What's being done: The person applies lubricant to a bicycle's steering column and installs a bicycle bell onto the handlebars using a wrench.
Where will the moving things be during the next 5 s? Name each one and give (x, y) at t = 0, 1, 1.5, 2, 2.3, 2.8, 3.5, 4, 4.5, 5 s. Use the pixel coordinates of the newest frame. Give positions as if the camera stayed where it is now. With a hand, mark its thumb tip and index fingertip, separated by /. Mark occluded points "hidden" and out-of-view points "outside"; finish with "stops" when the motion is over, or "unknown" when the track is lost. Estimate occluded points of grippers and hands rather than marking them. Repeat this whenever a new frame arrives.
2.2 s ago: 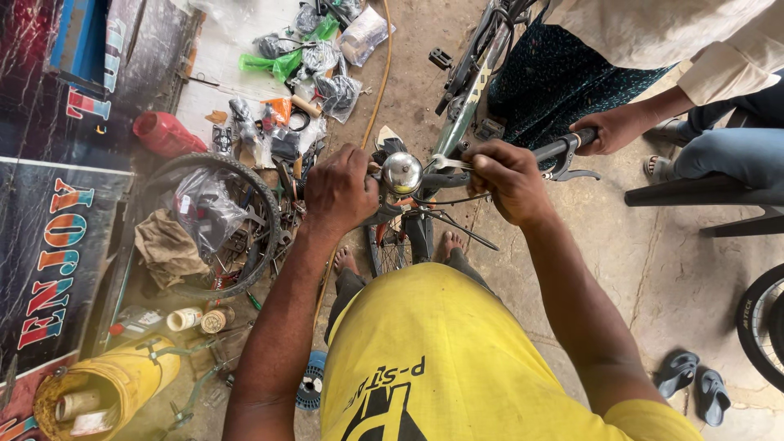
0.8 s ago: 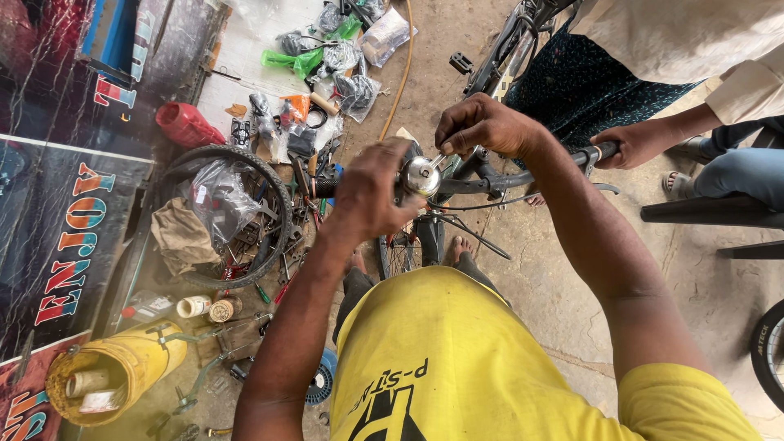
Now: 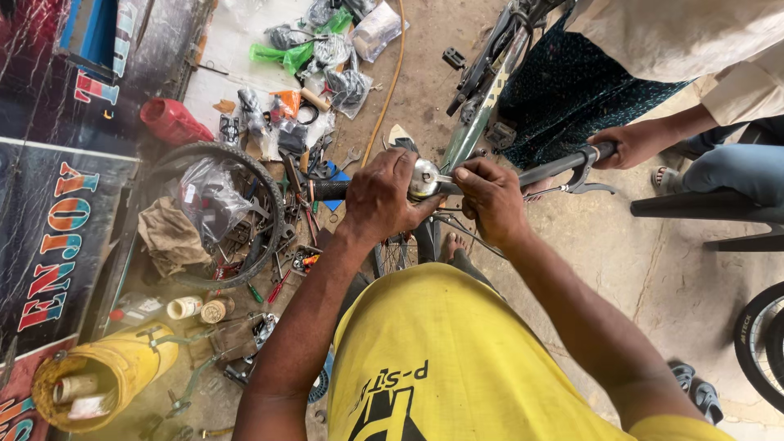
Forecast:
small silver wrench: (446, 179) (474, 155) (446, 165) (436, 165) (429, 157) (434, 165) (457, 117) (539, 153) (518, 231) (502, 373)
green bicycle with orange fork: (463, 140) (470, 131) (478, 125) (476, 119) (481, 108) (489, 116) (492, 99) (477, 135) (476, 131) (465, 158)
left hand: (439, 198)/(413, 159) (395, 203)/(382, 165) (397, 204)/(382, 165) (400, 207)/(384, 162) (445, 199)/(415, 151) (453, 188)/(418, 164) (445, 196)/(409, 161) (416, 193)/(383, 172) (404, 168)/(377, 165) (402, 147)/(374, 148)
right hand: (460, 172)/(455, 179) (493, 149)/(486, 156) (453, 160)/(453, 165) (445, 161)/(446, 165) (435, 155)/(433, 154) (439, 161)/(439, 163) (465, 118)/(462, 121) (540, 152)/(540, 153) (527, 236)/(524, 237) (508, 382)/(504, 378)

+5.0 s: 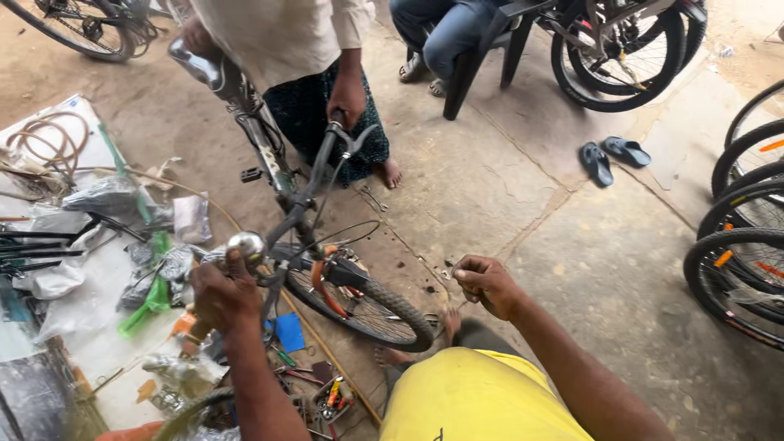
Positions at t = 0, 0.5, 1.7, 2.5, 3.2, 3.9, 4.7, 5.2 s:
small silver wrench: (452, 274) (519, 280) (515, 402) (561, 403) (558, 403) (560, 411) (569, 416) outside
chrome bicycle bell: (245, 249) (236, 253) (250, 256) (247, 282) stops
green bicycle with orange fork: (292, 208) (310, 206) (302, 215) (311, 242) stops
left hand: (226, 246)/(220, 268) (208, 253)/(206, 279) (224, 238)/(219, 260) outside outside outside outside outside
right hand: (459, 273)/(457, 275) (527, 280)/(524, 281) (526, 409)/(520, 402) (567, 383)/(553, 378) (550, 422)/(541, 419) (558, 426)/(550, 423) (572, 428)/(565, 431) outside

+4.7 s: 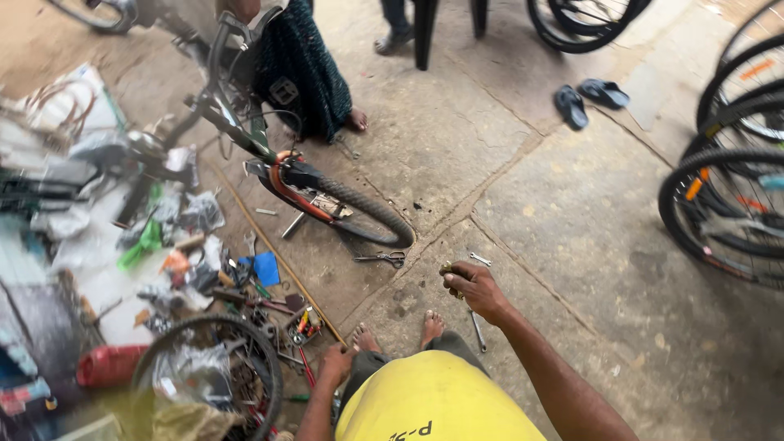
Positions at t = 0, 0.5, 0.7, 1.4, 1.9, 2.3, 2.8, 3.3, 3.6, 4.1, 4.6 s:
small silver wrench: (447, 267) (402, 299) (394, 299) (407, 295) (401, 287) (395, 281) (338, 286) (290, 269) (273, 265) (246, 223) (216, 202)
left hand: (359, 344)/(347, 348) (324, 333)/(314, 337) (325, 343)/(314, 346) (337, 339)/(329, 343) (342, 337)/(333, 343) (334, 339)/(326, 342) (298, 338)/(292, 341) (290, 278)/(300, 277) (268, 262)/(272, 263) (243, 222)/(243, 217) (212, 198)/(211, 197)
right hand: (447, 275)/(444, 281) (402, 307)/(401, 313) (394, 308)/(395, 309) (408, 301)/(406, 305) (403, 291)/(401, 290) (395, 289)/(395, 288) (337, 297)/(340, 293) (291, 268)/(292, 263) (280, 262)/(281, 263) (254, 227)/(260, 230) (224, 203)/(226, 207)

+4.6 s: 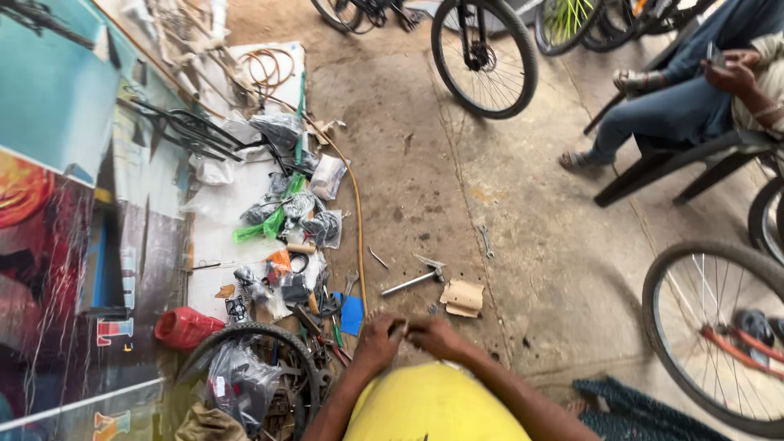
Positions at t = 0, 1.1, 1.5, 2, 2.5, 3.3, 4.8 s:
small silver wrench: (403, 328) (367, 244) (380, 217) (393, 209) (368, 203) (370, 216) (462, 434)
blue and white bicycle with rear rack: (447, 25) (447, 25) (447, 25) (447, 25) (447, 25) (447, 25) (442, 215)
left hand: (404, 327)/(401, 321) (366, 242)/(366, 239) (381, 216)/(377, 217) (392, 208)/(388, 208) (366, 202)/(367, 201) stops
right hand: (410, 335)/(406, 334) (371, 253)/(370, 255) (384, 223)/(382, 230) (395, 212)/(393, 218) (365, 212)/(365, 215) (365, 222)/(369, 223) (454, 431)/(470, 436)

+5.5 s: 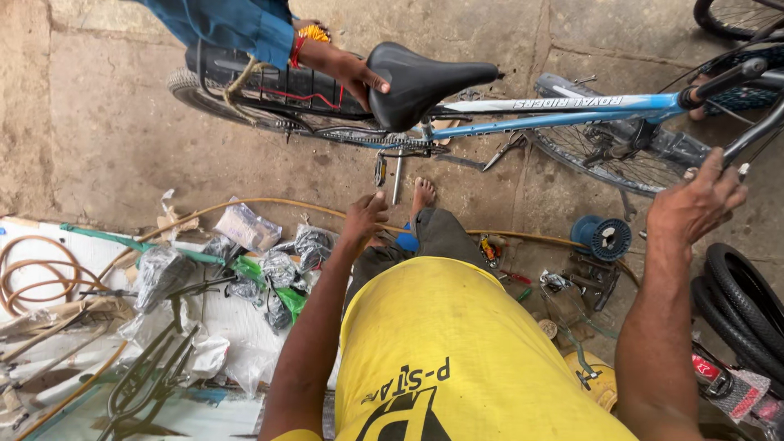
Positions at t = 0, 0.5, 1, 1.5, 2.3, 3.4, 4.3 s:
small silver wrench: (742, 170) (765, 150) (746, 159) (737, 146) hidden (312, 175) (291, 211)
blue and white bicycle with rear rack: (478, 118) (455, 122) (446, 125) (474, 99) (445, 103) (415, 93) (390, 45)
left hand: (378, 194)/(383, 199) (338, 256)/(331, 260) (323, 250)/(316, 251) (322, 222)/(313, 217) (253, 81)/(240, 65) (231, 77)/(229, 90) (235, 39)/(235, 49)
right hand: (688, 186)/(715, 160) (710, 187)/(697, 161) (717, 171)/(706, 147) (726, 159)/(722, 137) unknown

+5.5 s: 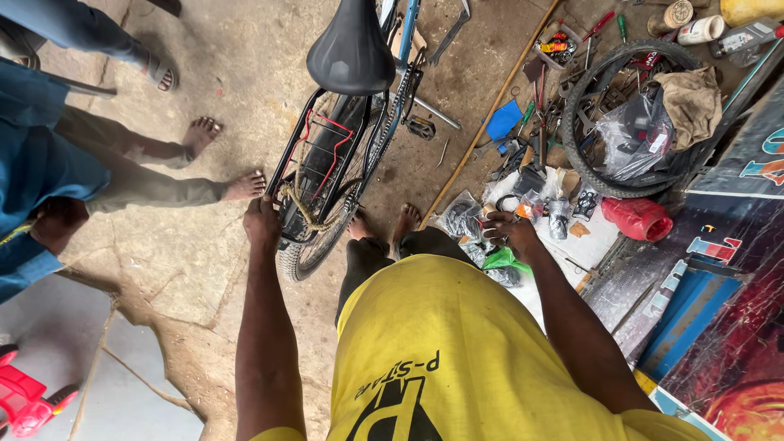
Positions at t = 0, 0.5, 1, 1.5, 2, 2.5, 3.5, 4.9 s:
small silver wrench: (489, 222) (499, 240) (502, 239) (505, 240) (506, 240) hidden hidden hidden
blue and white bicycle with rear rack: (374, 67) (375, 70) (379, 66) (378, 67) (374, 73) (360, 87) (400, 115) (406, 112)
left hand: (265, 196)/(272, 203) (261, 197)/(268, 203) (265, 204)/(256, 204) (282, 213)/(249, 204) (273, 218)/(249, 209) (263, 211)/(264, 208) (347, 242)/(338, 234) (366, 249)/(360, 242)
right hand: (492, 222)/(483, 215) (501, 239)/(490, 232) (502, 237)/(495, 233) (502, 237)/(496, 232) (500, 232)/(496, 227) (434, 289)/(430, 282) (388, 267)/(383, 264) (409, 264)/(410, 266)

